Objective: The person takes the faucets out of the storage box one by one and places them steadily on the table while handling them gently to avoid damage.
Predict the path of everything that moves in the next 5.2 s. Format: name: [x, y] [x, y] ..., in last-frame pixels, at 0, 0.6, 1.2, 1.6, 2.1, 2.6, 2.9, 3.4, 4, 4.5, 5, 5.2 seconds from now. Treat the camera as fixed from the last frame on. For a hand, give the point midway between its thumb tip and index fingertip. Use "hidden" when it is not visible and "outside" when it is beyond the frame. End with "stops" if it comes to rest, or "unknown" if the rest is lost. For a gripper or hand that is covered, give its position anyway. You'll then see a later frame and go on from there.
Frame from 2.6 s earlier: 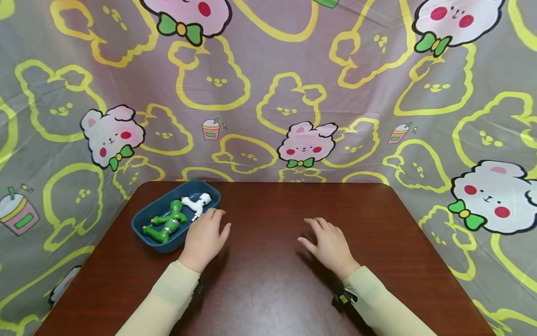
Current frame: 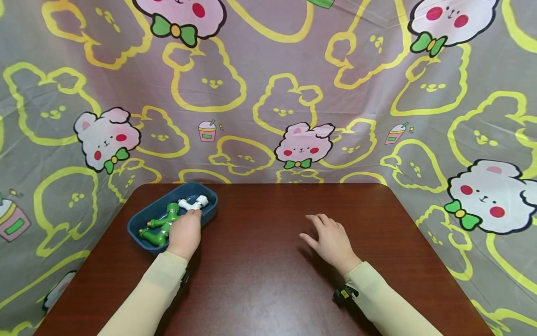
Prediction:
blue plastic storage box: [172, 217] [174, 217] [180, 218] [187, 218] [197, 218] [205, 218] [208, 218] [216, 218] [226, 218] [233, 218] [239, 219] [241, 219]
green faucet: [159, 234] [162, 235] [166, 236] [174, 236] [182, 234] [188, 234] [191, 233] [199, 232] [206, 230] [212, 228] [218, 228] [221, 228]
left hand: [196, 218] [198, 219] [203, 220] [210, 221] [220, 223] [225, 226] [229, 227] [236, 228] [242, 231] [246, 234] [252, 236] [253, 237]

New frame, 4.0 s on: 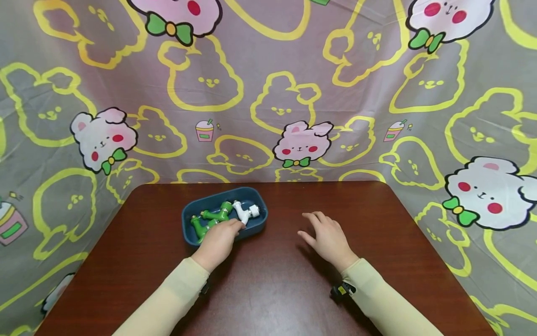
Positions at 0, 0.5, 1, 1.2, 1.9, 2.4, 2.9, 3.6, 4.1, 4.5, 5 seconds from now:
blue plastic storage box: [224, 217] [231, 217] [238, 218] [240, 219] [243, 221] stops
green faucet: [205, 231] [210, 229] [217, 228] [219, 228] stops
left hand: [241, 231] [245, 234] [250, 236] [252, 237] [255, 242] [234, 229] [212, 218] [208, 215] stops
right hand: [300, 224] [300, 224] [300, 224] [299, 225] [299, 225] [298, 224] [297, 220] [292, 220] [289, 222] [286, 222] [285, 222]

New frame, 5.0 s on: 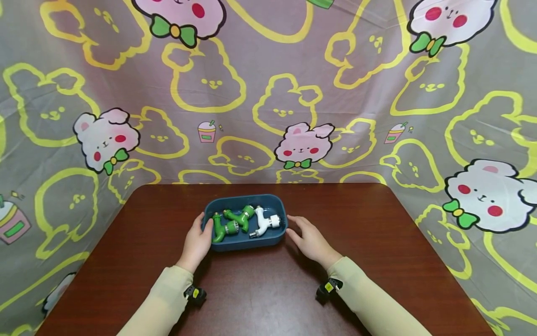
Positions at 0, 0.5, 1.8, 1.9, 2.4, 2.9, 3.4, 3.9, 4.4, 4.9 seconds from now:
blue plastic storage box: [245, 222] [246, 221] [258, 221] [259, 222] [263, 222] [266, 224] [269, 226] stops
green faucet: [224, 229] [226, 228] [236, 227] [237, 227] [241, 228] [243, 229] [245, 230] [247, 231] stops
left hand: [205, 216] [209, 217] [220, 217] [221, 217] [225, 218] [227, 219] [229, 221] stops
right hand: [286, 223] [287, 224] [299, 225] [300, 226] [303, 228] [306, 229] [308, 231] [311, 233] stops

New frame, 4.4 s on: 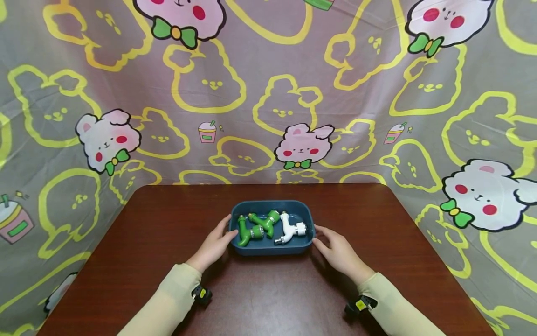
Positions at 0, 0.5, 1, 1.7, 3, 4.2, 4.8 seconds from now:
right hand: [313, 233] [313, 234] [313, 234] [315, 234] [318, 233] [317, 230] [315, 221]

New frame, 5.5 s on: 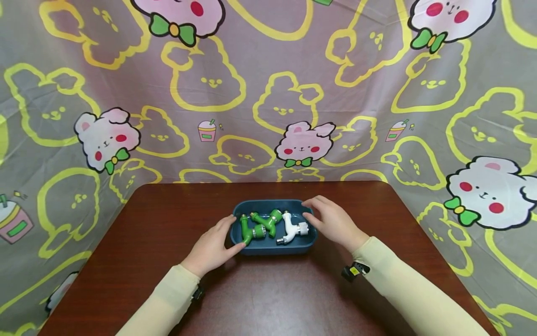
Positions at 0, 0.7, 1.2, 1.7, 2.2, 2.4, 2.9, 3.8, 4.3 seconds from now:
right hand: [302, 212] [276, 218] [265, 224] [257, 230] [255, 236] [256, 235] [257, 233] stops

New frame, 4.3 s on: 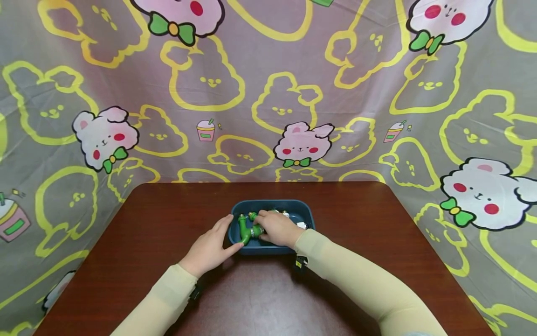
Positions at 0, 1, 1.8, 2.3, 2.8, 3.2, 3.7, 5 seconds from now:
green faucet: [248, 231] [251, 230] [253, 229] [253, 228] [255, 227] [257, 225] [262, 221] [287, 208]
right hand: [255, 232] [257, 229] [257, 228] [258, 228] [258, 227] [261, 225] [266, 223] [293, 211]

